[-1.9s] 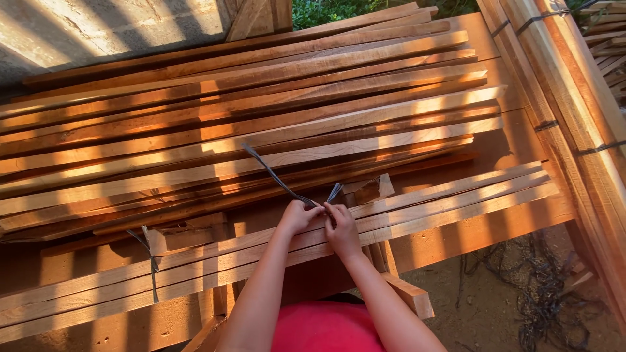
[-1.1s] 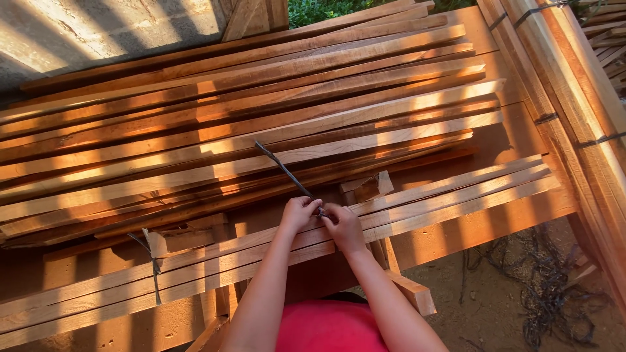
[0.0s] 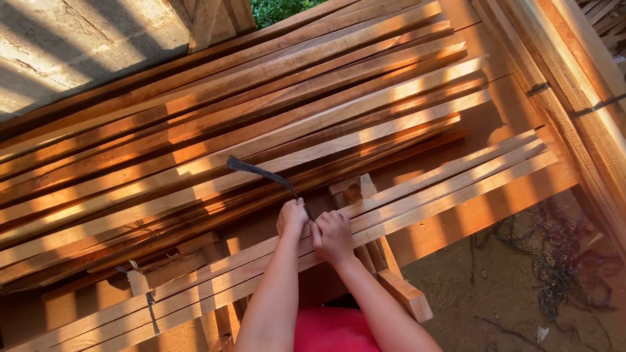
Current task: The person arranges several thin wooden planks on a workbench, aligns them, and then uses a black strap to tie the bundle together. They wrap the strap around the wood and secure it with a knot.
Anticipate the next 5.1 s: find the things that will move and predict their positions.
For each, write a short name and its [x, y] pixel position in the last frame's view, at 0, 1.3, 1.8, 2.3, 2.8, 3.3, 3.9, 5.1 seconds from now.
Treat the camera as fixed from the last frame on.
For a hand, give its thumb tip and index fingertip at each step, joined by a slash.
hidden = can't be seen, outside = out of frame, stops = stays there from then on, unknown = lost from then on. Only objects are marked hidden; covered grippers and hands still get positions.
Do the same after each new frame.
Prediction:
left hand: [298, 200]/[304, 209] [310, 207]/[311, 204] [308, 209]/[311, 209] [309, 213]/[310, 211] [312, 202]/[310, 208] [309, 206]/[310, 202] [300, 197]/[305, 208] [297, 196]/[301, 207]
right hand: [309, 221]/[316, 230] [310, 221]/[319, 236] [310, 230]/[311, 228] [310, 214]/[314, 228] [306, 210]/[311, 225] [308, 227]/[310, 240] [309, 209]/[303, 220] [308, 222]/[302, 210]

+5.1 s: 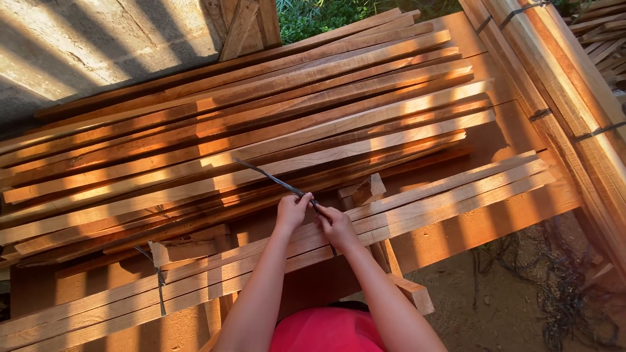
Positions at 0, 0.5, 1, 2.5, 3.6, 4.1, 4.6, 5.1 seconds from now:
black strap: [315, 205] [316, 203] [322, 204] [327, 209] [323, 214] [324, 212] [323, 219] [323, 219]
left hand: [310, 194]/[313, 206] [310, 198]/[313, 208] [311, 211]/[321, 199] [319, 214]/[319, 214] [316, 214]/[318, 212] [318, 212]/[320, 212] [315, 209]/[315, 208] [330, 210]/[323, 210]
right hand: [319, 218]/[314, 207] [317, 213]/[317, 211] [319, 211]/[319, 214] [327, 215]/[326, 214] [320, 219]/[316, 207] [320, 216]/[313, 213] [326, 230]/[322, 228] [320, 232]/[327, 230]

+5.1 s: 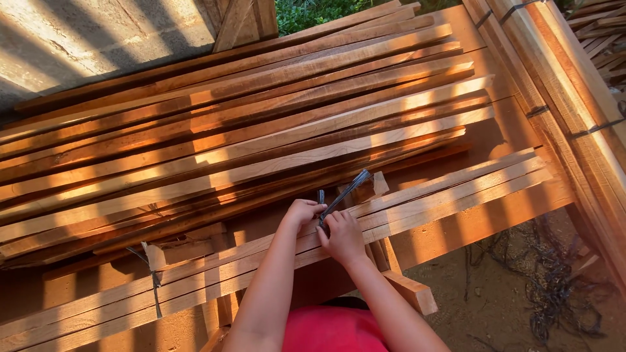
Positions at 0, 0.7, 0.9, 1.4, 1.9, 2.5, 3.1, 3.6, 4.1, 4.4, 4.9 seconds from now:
left hand: [328, 207]/[321, 206] [318, 200]/[316, 204] [321, 196]/[318, 199] [313, 198]/[321, 200] [310, 195]/[315, 197] [316, 187]/[319, 193] [314, 215]/[316, 213] [318, 213]/[319, 217] [287, 219]/[285, 215] [272, 254]/[251, 238] [289, 270]/[249, 234]
right hand: [319, 230]/[326, 227] [320, 228]/[323, 234] [319, 224]/[322, 230] [320, 223]/[320, 226] [310, 226]/[320, 229] [322, 213]/[326, 206] [315, 201]/[316, 205] [311, 195]/[308, 202] [317, 174]/[315, 172] [277, 241]/[283, 232] [274, 238]/[293, 231]

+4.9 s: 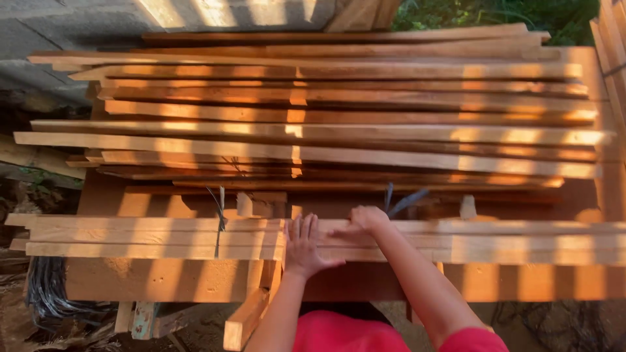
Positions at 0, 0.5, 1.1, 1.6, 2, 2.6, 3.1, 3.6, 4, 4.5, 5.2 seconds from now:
bundle of thin wooden planks: [328, 241] [325, 242] [334, 270] [337, 281] [336, 282] [334, 285] [336, 285] [333, 282] [331, 280] [329, 277] [329, 282]
black strap: [390, 213] [390, 216] [404, 265] [408, 288] [424, 293] [427, 297] [428, 298] [395, 290] stops
left hand: [342, 262]/[317, 216] [344, 266]/[318, 220] [330, 293]/[317, 266] [323, 294]/[311, 256] [315, 288]/[315, 255] [314, 287]/[315, 265] [320, 293]/[318, 263] [310, 286]/[316, 295] [313, 272]/[328, 274] [313, 273]/[326, 276] [302, 276]/[313, 281]
right hand: [339, 227]/[356, 227] [336, 234]/[353, 230] [342, 281]/[356, 248] [349, 292]/[356, 265] [362, 297]/[368, 260] [371, 295]/[372, 270] [362, 303]/[372, 271] [342, 265]/[356, 269] [336, 259]/[349, 266] [337, 258]/[354, 259] [340, 270]/[350, 269]

